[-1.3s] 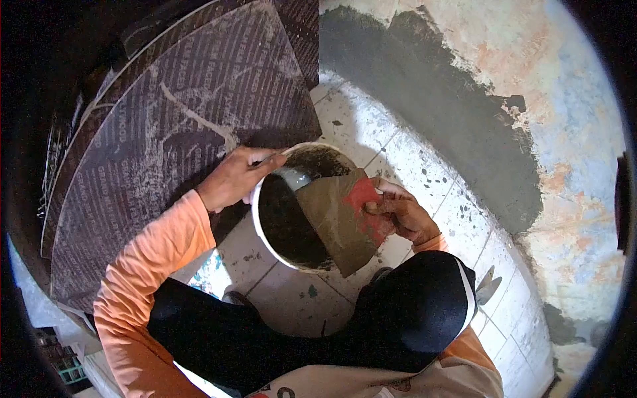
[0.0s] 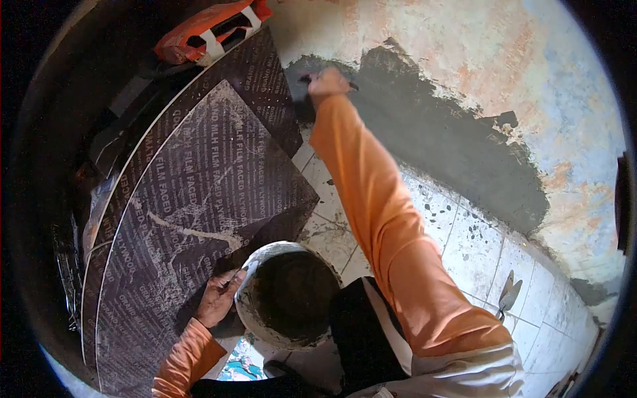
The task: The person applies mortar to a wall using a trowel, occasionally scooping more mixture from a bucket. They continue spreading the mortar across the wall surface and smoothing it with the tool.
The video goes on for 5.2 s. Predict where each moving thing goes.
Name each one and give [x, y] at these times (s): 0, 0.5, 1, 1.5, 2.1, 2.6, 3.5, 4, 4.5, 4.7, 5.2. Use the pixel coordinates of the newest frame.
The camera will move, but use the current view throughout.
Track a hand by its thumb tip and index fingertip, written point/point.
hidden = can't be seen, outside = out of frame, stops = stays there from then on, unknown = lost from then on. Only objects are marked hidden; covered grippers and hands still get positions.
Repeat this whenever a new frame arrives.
red plastering trowel: [326, 84] [342, 14] [388, 125] [326, 62] [411, 98] [318, 66] [345, 56] [345, 105] [369, 80] [407, 114] [419, 126]
left hand: [244, 276]/[249, 274] [241, 274]/[250, 270] [241, 275]/[250, 273] [242, 279]/[250, 276] [239, 278]/[249, 276] [241, 280]/[251, 278] [240, 283]/[247, 280] [243, 290]/[244, 278] [243, 277]/[252, 276] stops
right hand: [315, 78]/[317, 81] [368, 9]/[351, 8] [399, 122]/[394, 114] [337, 85]/[331, 82] [428, 130]/[418, 119] [328, 84]/[318, 77] [329, 71]/[323, 57] [342, 127]/[337, 120] [373, 99]/[364, 85] [414, 138]/[401, 121] [426, 149]/[410, 132]

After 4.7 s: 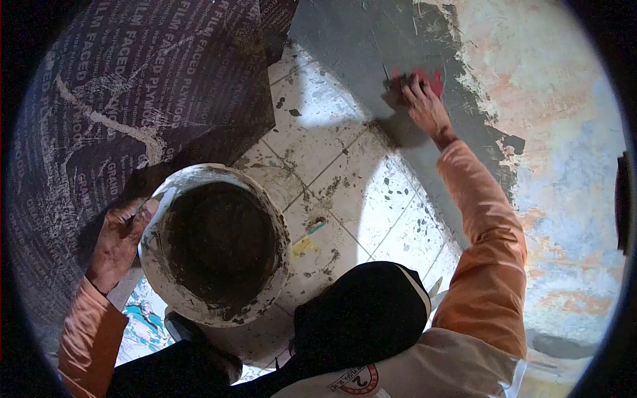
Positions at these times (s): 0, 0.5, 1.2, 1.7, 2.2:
red plastering trowel: [416, 82] [437, 98] [384, 50] [451, 180] [328, 39]
right hand: [411, 108]/[406, 85] [431, 123]/[423, 98] [386, 72]/[376, 54] [447, 201]/[440, 185] [332, 64]/[322, 46]

